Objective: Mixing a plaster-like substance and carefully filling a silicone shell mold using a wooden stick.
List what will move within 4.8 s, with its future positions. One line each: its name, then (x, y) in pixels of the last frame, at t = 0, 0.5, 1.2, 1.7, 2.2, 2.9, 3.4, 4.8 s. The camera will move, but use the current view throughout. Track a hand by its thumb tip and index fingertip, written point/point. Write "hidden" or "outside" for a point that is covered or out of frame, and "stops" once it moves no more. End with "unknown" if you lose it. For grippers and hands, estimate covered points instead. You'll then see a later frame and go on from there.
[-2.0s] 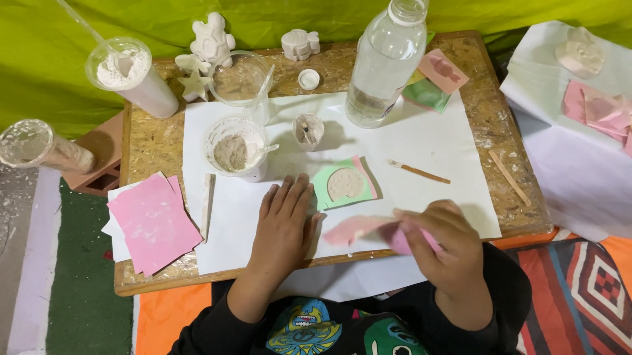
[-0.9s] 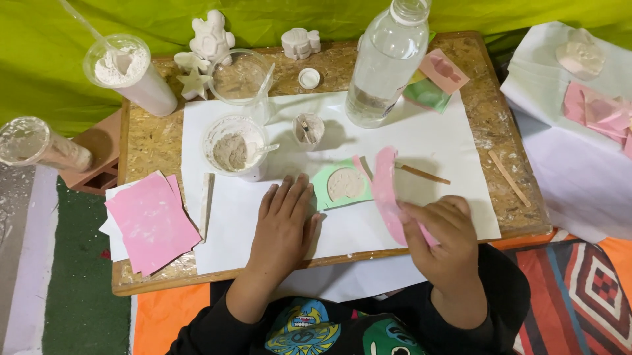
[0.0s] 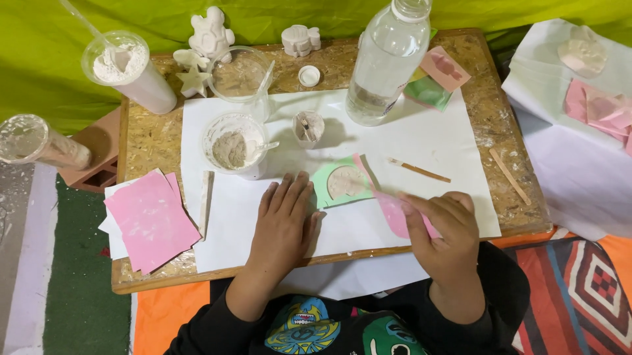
pink paper sheet: (391, 205) (380, 244) (373, 241) (377, 203) (393, 205) (399, 190) (373, 235) (348, 170)
right hand: (406, 207)/(401, 199) (387, 236)/(380, 232) (392, 230)/(385, 220) (396, 221)/(388, 215) (413, 205)/(409, 197) (416, 205)/(416, 200) (395, 228)/(392, 216) (368, 189)/(358, 184)

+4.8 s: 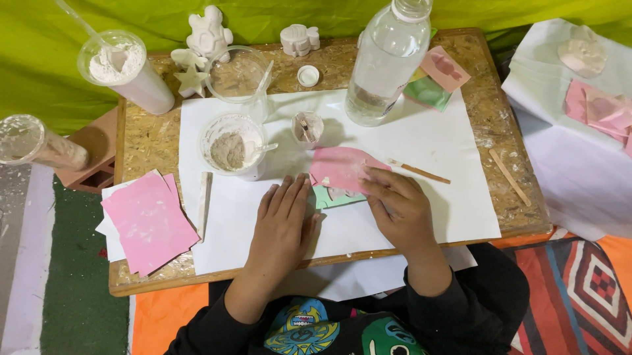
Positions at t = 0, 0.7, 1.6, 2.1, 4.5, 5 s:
pink paper sheet: (348, 171) (343, 182) (341, 174) (338, 178) outside outside
mint green silicone shell mold: (338, 195) hidden (324, 204) hidden outside outside
left hand: (318, 213)/(309, 182) (314, 212)/(313, 186) (315, 213)/(310, 189) (329, 238)/(323, 195) (328, 219)/(336, 196) (326, 220)/(334, 197)
right hand: (368, 190)/(357, 185) (363, 208)/(347, 208) (335, 206)/(328, 176) (351, 205)/(332, 185) unknown

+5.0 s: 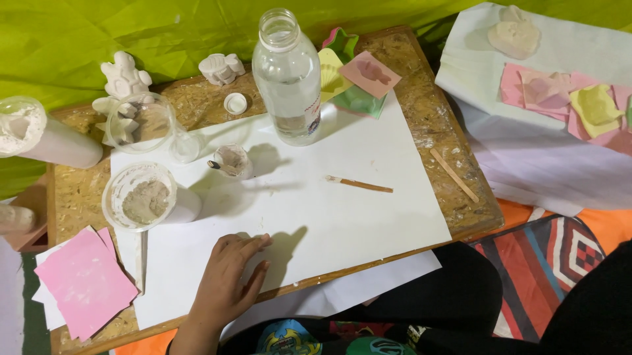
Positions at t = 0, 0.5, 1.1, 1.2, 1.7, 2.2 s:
pink silicone mold: (370, 74) (370, 74) (348, 82) (356, 83) (393, 83) (433, 52)
left hand: (265, 262)/(265, 239) (260, 267)/(263, 245) (249, 281)/(249, 261) (250, 280)/(250, 260) stops

